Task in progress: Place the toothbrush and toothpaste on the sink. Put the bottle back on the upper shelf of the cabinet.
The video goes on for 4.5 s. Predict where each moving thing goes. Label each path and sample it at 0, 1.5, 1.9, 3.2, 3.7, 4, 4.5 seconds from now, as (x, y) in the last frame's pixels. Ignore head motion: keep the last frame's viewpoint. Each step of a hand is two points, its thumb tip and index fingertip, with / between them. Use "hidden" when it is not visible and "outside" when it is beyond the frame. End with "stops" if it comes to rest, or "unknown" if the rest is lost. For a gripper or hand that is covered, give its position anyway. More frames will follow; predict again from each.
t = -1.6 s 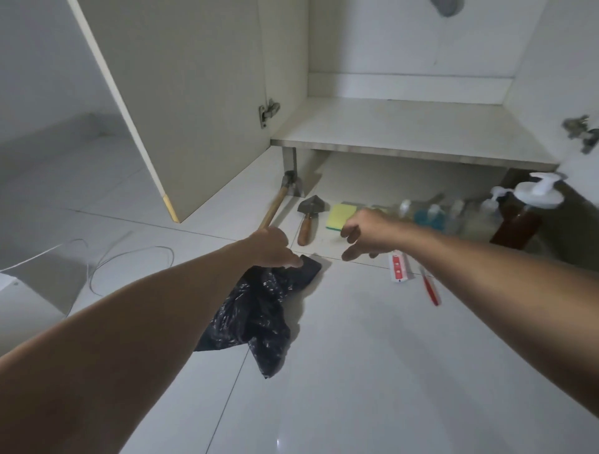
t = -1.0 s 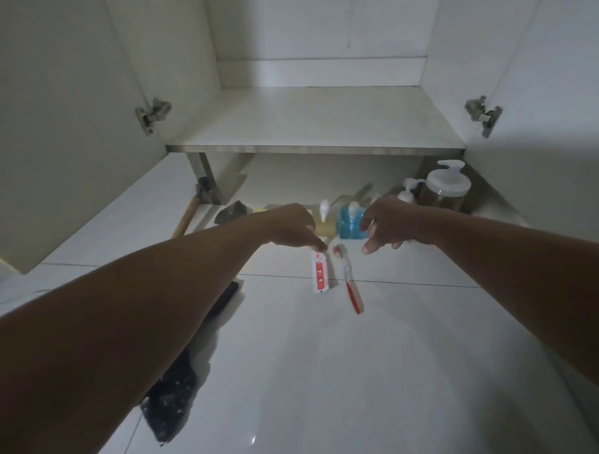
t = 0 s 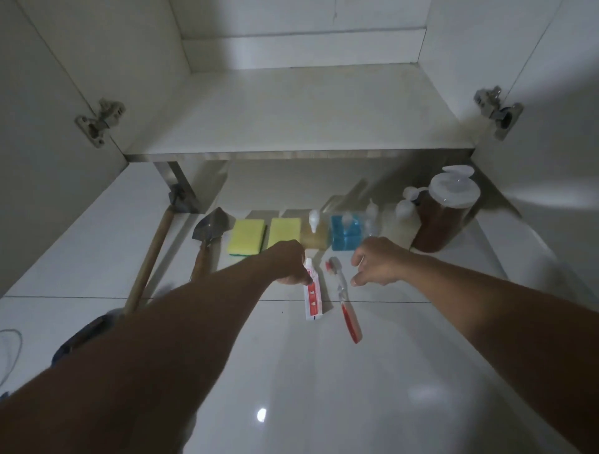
red and white toothpaste tube: (313, 292) (262, 159) hidden hidden hidden hidden hidden
red toothbrush: (344, 301) (333, 172) hidden hidden hidden hidden hidden
left hand: (313, 278)/(300, 259) (261, 170)/(252, 170) unknown
right hand: (350, 281)/(353, 265) (342, 183)/(343, 180) unknown

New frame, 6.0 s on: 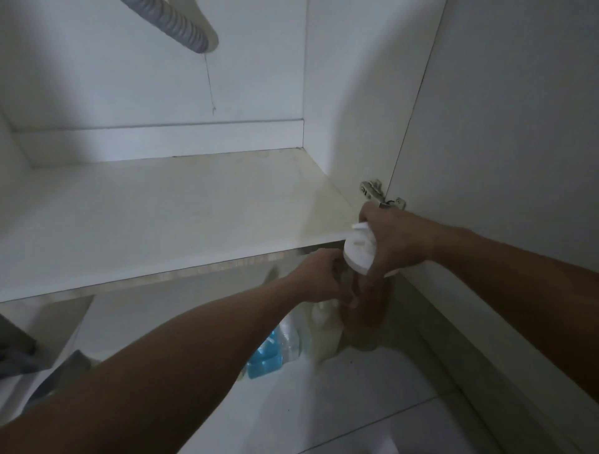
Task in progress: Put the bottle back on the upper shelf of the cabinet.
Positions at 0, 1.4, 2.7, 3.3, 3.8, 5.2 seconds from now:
large amber pump bottle: (366, 286) (282, 140) (294, 125) stops
square whitish pump bottle: (323, 330) (323, 330) (323, 330) (323, 330) (323, 330) (343, 287)
small clear bottle: (290, 339) (290, 339) (290, 339) (290, 339) (290, 339) (309, 284)
left hand: (355, 303)/(351, 268) (293, 166)/(274, 155) (294, 149)/(284, 143) (301, 186)/(287, 179) (309, 297)/(300, 281) (314, 297)/(310, 270)
right hand: (365, 287)/(359, 227) (281, 117)/(288, 103) (304, 98)/(303, 93) (312, 159)/(326, 156) (343, 283)/(332, 267) (357, 298)/(344, 260)

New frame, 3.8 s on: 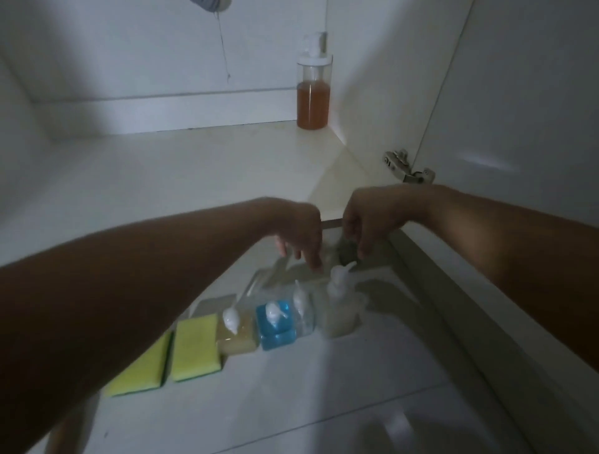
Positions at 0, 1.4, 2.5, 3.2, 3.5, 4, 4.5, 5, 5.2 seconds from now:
square whitish pump bottle: (338, 307) (360, 262) (321, 117) (314, 103) (318, 105) stops
small clear bottle: (302, 311) (323, 258) (292, 134) (323, 126) (328, 123) (331, 117) stops
left hand: (323, 271)/(315, 255) (328, 271)/(325, 244) (304, 155)/(292, 138) (322, 137)/(309, 134) (330, 133)/(314, 133) (315, 150)/(299, 141) (292, 185)/(284, 169) (248, 298)/(245, 273) (227, 347)/(231, 284)
right hand: (360, 258)/(349, 241) (374, 274)/(362, 233) (302, 107)/(331, 107) (314, 96)/(329, 86) (328, 92)/(337, 84) (321, 105)/(334, 98) (308, 180)/(314, 174) (284, 278)/(283, 266) (274, 319)/(268, 293)

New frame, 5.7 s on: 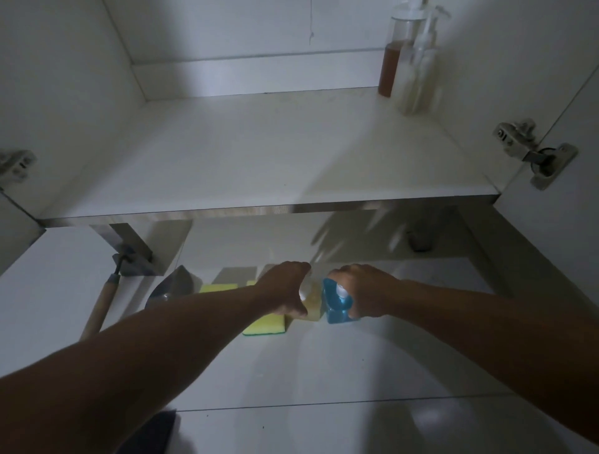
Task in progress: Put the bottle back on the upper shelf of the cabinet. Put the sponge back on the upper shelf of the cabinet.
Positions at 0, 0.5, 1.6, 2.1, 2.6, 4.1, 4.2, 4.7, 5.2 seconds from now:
blue soap pump bottle: (338, 300) (406, 248) (436, 109) (414, 101) stops
yellow soap pump bottle: (310, 300) (338, 264) (407, 128) (437, 124) stops
yellow and green sponge: (217, 289) (217, 289) (217, 289) (217, 289) (217, 289) (217, 289) (221, 319) (228, 231) (298, 130)
yellow and green sponge: (265, 320) (265, 320) (265, 320) (265, 320) (265, 320) (265, 320) (268, 314) (302, 231) (349, 127)
left hand: (307, 314)/(308, 271) (349, 277)/(346, 238) (418, 132)/(400, 108) (444, 131)/(416, 122) (448, 145)/(432, 129) (213, 341)/(235, 279) (214, 340)/(235, 283) (239, 251)/(266, 192) (306, 143)/(316, 99)
right hand: (349, 317)/(335, 285) (417, 261)/(395, 220) (430, 115)/(430, 83) (442, 72)/(456, 67) (446, 86)/(459, 63) (275, 339)/(262, 296) (278, 337)/(264, 299) (305, 258)/(278, 199) (349, 143)/(329, 107)

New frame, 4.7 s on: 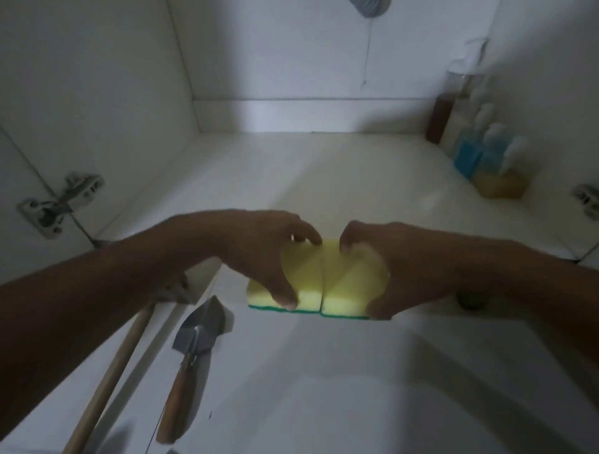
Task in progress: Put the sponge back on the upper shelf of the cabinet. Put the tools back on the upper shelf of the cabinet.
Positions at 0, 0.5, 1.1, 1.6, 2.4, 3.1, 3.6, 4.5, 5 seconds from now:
yellow and green sponge: (287, 278) (354, 176) (379, 160) (384, 137) (379, 135) stops
yellow and green sponge: (354, 280) (400, 171) (413, 156) (407, 136) (413, 135) stops
long wooden-handled hoe: (115, 370) (115, 370) (115, 370) (115, 370) (115, 370) (115, 370) (115, 370) (93, 386) (34, 423)
wooden-handled trowel: (190, 360) (190, 360) (190, 360) (190, 360) (190, 360) (190, 360) (190, 360) (197, 359) (177, 359)
left hand: (298, 302)/(325, 237) (361, 188)/(372, 145) (384, 165)/(392, 135) (383, 141)/(385, 126) (374, 148)/(373, 128) (297, 203)/(294, 186) (184, 340)/(173, 330) (121, 383)/(132, 317) (74, 409)/(83, 308)
right hand: (368, 316)/(340, 248) (406, 192)/(386, 154) (418, 169)/(403, 144) (422, 133)/(415, 131) (412, 142)/(407, 130) (318, 198)/(316, 184) (223, 299)/(220, 285) (166, 387)/(188, 341) (155, 400)/(162, 361)

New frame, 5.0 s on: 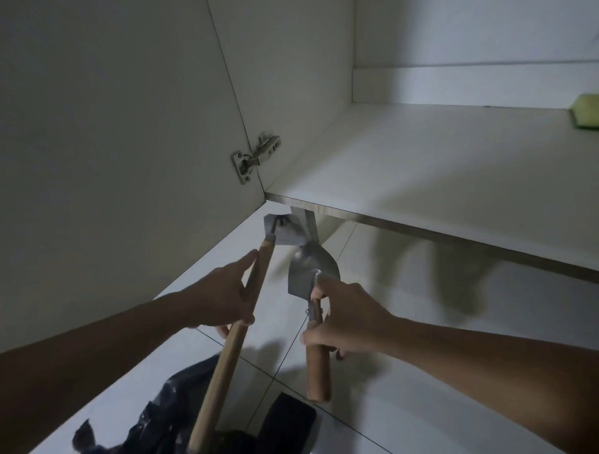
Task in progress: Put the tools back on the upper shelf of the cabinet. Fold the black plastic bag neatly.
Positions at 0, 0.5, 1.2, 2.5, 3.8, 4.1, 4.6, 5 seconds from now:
long wooden-handled hoe: (241, 323) (289, 213) (457, 146) (491, 125) (459, 213) stops
wooden-handled trowel: (315, 311) (412, 200) (541, 145) (543, 136) stops
black plastic bag: (276, 431) (276, 431) (276, 431) (276, 431) (276, 431) (274, 422) (330, 418) (369, 452)
black plastic bag: (164, 412) (164, 412) hidden hidden hidden outside outside outside
left hand: (250, 321)/(260, 246) (308, 203)/(315, 134) (475, 136)/(475, 116) (506, 113)/(468, 110) outside outside outside outside
right hand: (309, 339)/(315, 309) (400, 222)/(406, 188) (528, 148)/(538, 146) (554, 121)/(561, 146) outside outside outside outside

